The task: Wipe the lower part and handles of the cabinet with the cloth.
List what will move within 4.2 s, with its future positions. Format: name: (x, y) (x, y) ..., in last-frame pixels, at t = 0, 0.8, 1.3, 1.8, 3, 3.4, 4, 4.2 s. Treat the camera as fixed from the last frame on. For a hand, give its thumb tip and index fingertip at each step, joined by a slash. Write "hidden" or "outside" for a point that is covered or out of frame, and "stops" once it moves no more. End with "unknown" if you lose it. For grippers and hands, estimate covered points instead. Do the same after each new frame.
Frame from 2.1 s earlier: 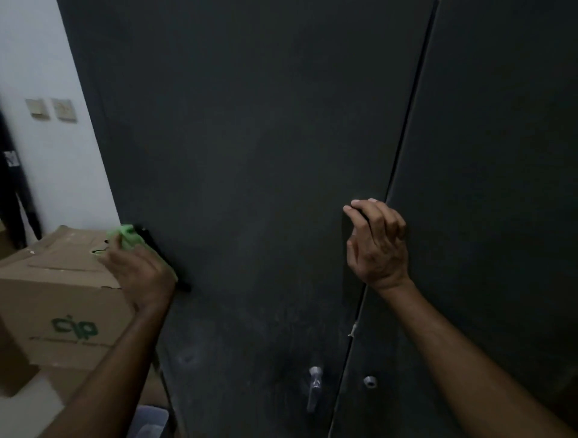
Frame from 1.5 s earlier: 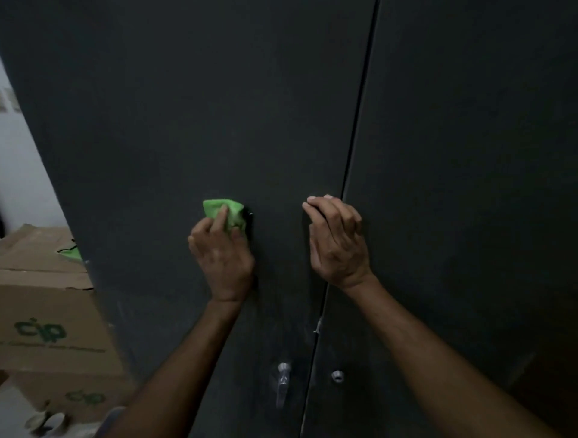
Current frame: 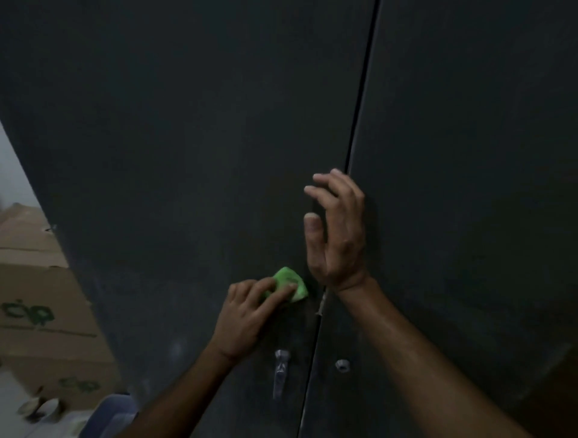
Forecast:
green cleaning cloth: (286, 286) (297, 290) (300, 325) (284, 323) (216, 323) (186, 313) (155, 305) (98, 284)
left hand: (278, 301)/(290, 278) (298, 304)/(299, 280) (296, 338)/(306, 316) (281, 335)/(288, 314) (217, 336)/(215, 314) (189, 325)/(181, 304) (160, 315)/(150, 297) (105, 294)/(90, 279)
right hand: (314, 206)/(311, 185) (339, 310)/(339, 287) (344, 316)/(341, 294) (335, 315)/(334, 295) stops

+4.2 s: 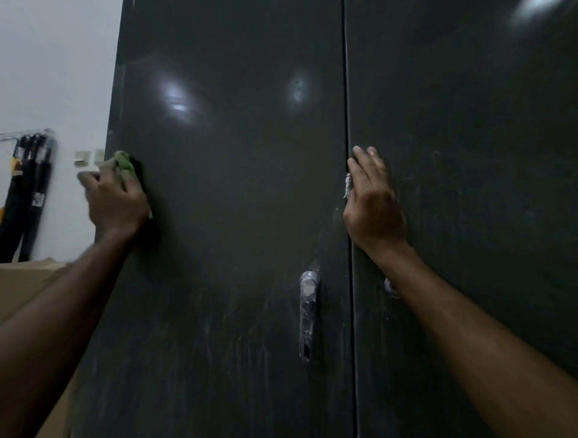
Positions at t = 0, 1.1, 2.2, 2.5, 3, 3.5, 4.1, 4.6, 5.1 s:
green cleaning cloth: (125, 167) (175, 155) (103, 210) (104, 217) (177, 205) (251, 193) (339, 205) (335, 220) (284, 215)
left hand: (128, 171)/(118, 168) (179, 164)/(176, 148) (111, 216)/(107, 216) (111, 220)/(104, 218) (189, 217)/(181, 199) (259, 206)/(254, 182) (335, 224)/(346, 198) (331, 234)/(342, 212) (287, 226)/(287, 200)
right hand: (361, 186)/(357, 158) (357, 185)/(356, 159) (354, 181)/(355, 160) (354, 182)/(355, 160) (356, 182)/(355, 160) (357, 180)/(356, 160) (381, 169)/(370, 153) (378, 169)/(364, 157) (364, 189)/(352, 176)

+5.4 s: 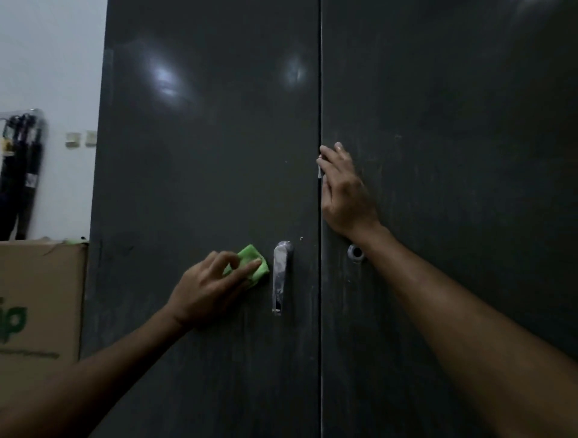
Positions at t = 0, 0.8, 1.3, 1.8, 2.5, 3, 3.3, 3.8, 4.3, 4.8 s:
green cleaning cloth: (248, 265) (204, 262) (159, 268) (162, 281) (81, 292) (100, 300) (195, 321) (226, 286) (220, 252) (235, 279)
left hand: (248, 278)/(257, 259) (203, 277)/(202, 255) (162, 282)/(158, 261) (164, 296)/(158, 271) (84, 297)/(68, 287) (104, 308)/(89, 298) (194, 332)/(195, 308) (227, 298)/(226, 272) (223, 263)/(219, 240) (241, 288)/(228, 262)
right hand: (330, 181)/(323, 161) (302, 198)/(303, 169) (303, 198)/(304, 172) (302, 199)/(303, 174) (300, 199)/(301, 174) (299, 199)/(301, 176) (299, 200)/(302, 176) (301, 199)/(302, 176) (303, 201)/(302, 177) (312, 233)/(306, 216)

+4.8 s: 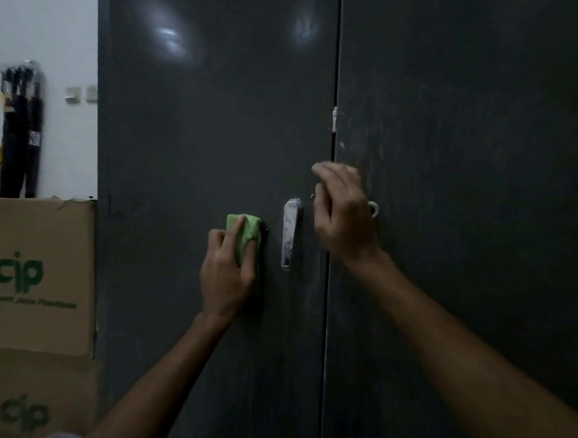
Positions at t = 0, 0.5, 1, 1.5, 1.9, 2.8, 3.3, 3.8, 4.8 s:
green cleaning cloth: (245, 235) (298, 277) (317, 221) (289, 248) (294, 258) (282, 206) (277, 241) (288, 196) (280, 178)
left hand: (250, 244)/(238, 218) (268, 311)/(288, 265) (294, 251)/(281, 242) (278, 266)/(264, 223) (284, 268)/(270, 219) (245, 214)/(288, 237) (229, 208)/(279, 232) (254, 216)/(283, 231) (277, 181)/(290, 188)
right hand: (324, 188)/(319, 171) (284, 308)/(297, 275) (316, 250)/(313, 219) (299, 270)/(300, 244) (298, 275)/(309, 255) (296, 217)/(289, 183) (292, 259)/(281, 232) (292, 187)/(288, 167) (293, 180)/(286, 175)

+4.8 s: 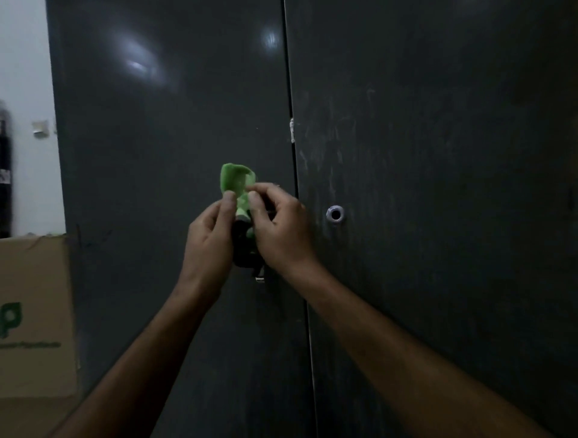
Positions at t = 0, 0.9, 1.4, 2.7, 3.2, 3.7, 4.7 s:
green cleaning cloth: (239, 194) (249, 250) (267, 270) (287, 173) (301, 180) (383, 116) (440, 69)
left hand: (235, 197)/(252, 202) (247, 249)/(250, 236) (256, 298)/(265, 259) (302, 249)/(301, 234) (315, 254)/(309, 244) (326, 259)/(324, 216) (329, 261)/(322, 205)
right hand: (252, 195)/(246, 190) (303, 223)/(298, 216) (307, 232)/(300, 226) (277, 186)/(284, 154) (307, 188)/(306, 177) (385, 121)/(387, 108) (427, 88)/(439, 70)

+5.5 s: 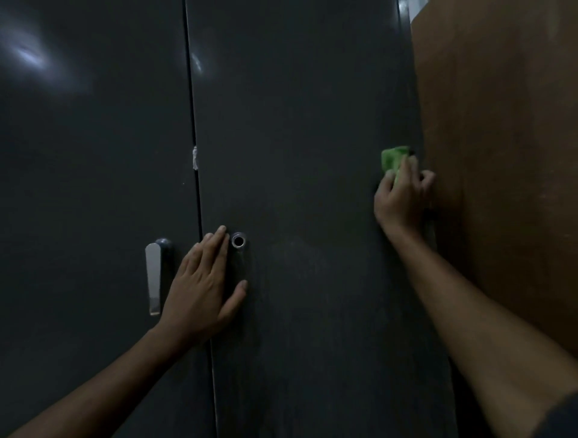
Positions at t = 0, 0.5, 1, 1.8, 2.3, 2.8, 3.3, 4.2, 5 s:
green cleaning cloth: (396, 161) (366, 104) (406, 190) (430, 204) (413, 217) (318, 288) (306, 298) (205, 259) (281, 276)
left hand: (245, 281)/(225, 235) (242, 261)/(225, 228) (241, 278)/(226, 230) (240, 286)/(226, 232) (239, 291)/(226, 237) (242, 294)/(225, 241) (229, 306)/(218, 249) (178, 311)/(180, 268) (204, 347)/(212, 297)
right hand: (389, 175)/(403, 158) (363, 119)/(382, 99) (397, 206)/(418, 194) (422, 219)/(440, 205) (408, 235)/(424, 219) (332, 306)/(333, 277) (320, 312)/(316, 285) (215, 274)/(211, 251) (271, 287)/(282, 269)

